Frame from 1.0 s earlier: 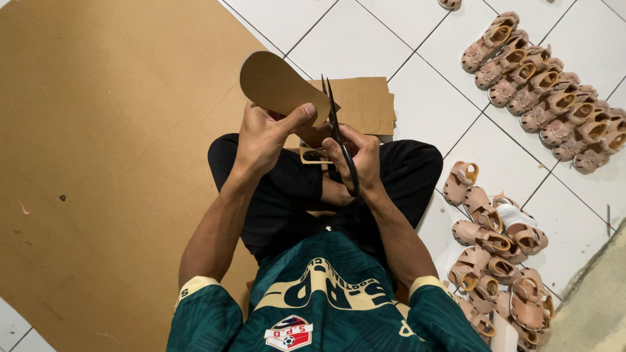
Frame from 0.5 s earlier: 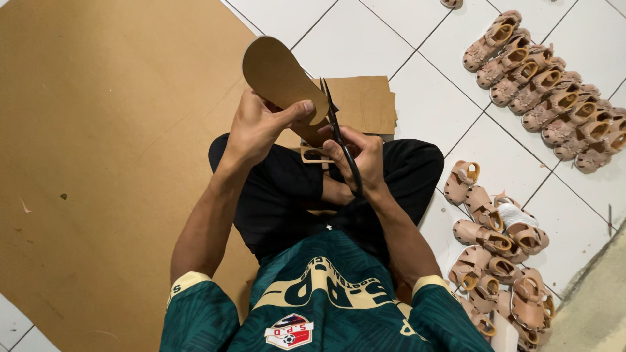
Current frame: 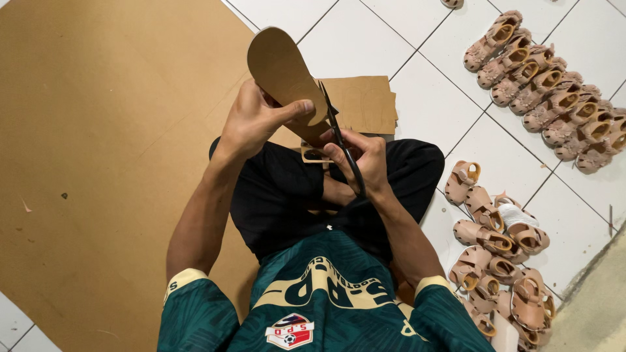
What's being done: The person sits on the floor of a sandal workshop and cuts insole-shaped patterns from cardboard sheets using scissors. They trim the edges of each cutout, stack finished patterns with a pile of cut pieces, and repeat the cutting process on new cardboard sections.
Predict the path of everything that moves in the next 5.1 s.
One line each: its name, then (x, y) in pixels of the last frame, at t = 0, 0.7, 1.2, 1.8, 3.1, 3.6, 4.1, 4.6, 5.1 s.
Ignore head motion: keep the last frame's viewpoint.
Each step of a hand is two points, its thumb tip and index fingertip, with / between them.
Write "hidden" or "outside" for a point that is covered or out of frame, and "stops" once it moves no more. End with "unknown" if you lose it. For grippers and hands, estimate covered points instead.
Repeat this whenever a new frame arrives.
black scissors: (336, 133) (336, 135) (354, 134) (346, 149) (374, 122) (374, 123) (365, 134) (348, 157) (350, 161)
cardboard insole cutout: (287, 76) (286, 77) (283, 93) (273, 112) (311, 134) (330, 142) (309, 150) (308, 159) (308, 164)
thin cardboard offcut: (332, 112) (330, 117) (318, 93) (303, 63) stops
left hand: (312, 106)/(305, 98) (309, 109)/(299, 100) (299, 113)/(300, 106) (294, 126)/(294, 111) (313, 132)/(307, 126) (314, 128)/(320, 104) (313, 128)/(314, 120) (317, 147)/(318, 136) (316, 151)/(319, 139)
right hand: (324, 148)/(325, 140) (324, 152)/(327, 146) (337, 147)/(343, 128) (329, 172)/(347, 138) (357, 139)/(353, 130) (340, 145)/(354, 127) (342, 144)/(351, 127) (339, 189)/(354, 151) (340, 192)/(355, 156)

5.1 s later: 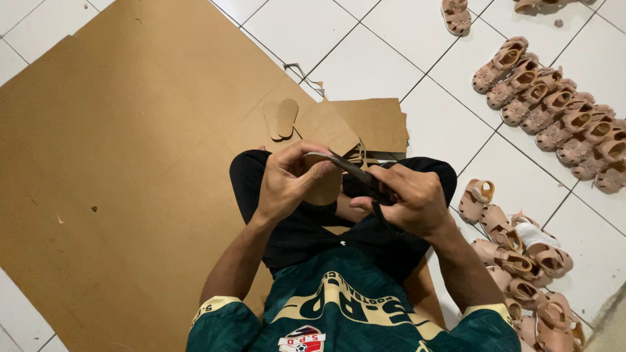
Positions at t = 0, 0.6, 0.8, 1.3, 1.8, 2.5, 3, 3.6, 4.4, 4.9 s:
black scissors: (362, 177) (388, 149) (375, 148) (399, 131) (385, 154) (359, 178) (360, 178) (378, 160) (379, 163) (387, 166)
cardboard insole cutout: (322, 179) (317, 149) (316, 134) (339, 165) (327, 165) (317, 174) (312, 175) (314, 167) (324, 143) (302, 118)
left hand: (330, 167)/(332, 156) (312, 132)/(303, 113) (299, 125)/(284, 112) (340, 179)/(338, 155) (337, 153)/(336, 142) (324, 163)/(323, 153) (325, 169)/(322, 154) (322, 151)/(316, 128) (295, 132)/(334, 123) (297, 111)/(293, 93)
right hand: (353, 207)/(367, 172) (366, 164)/(371, 154) (345, 168)/(357, 148) (367, 142)/(379, 129) (354, 161)/(368, 140) (351, 207)/(362, 168) (352, 209)/(367, 173) (359, 174)/(363, 160) (351, 172)/(360, 160) (361, 173)/(371, 162)

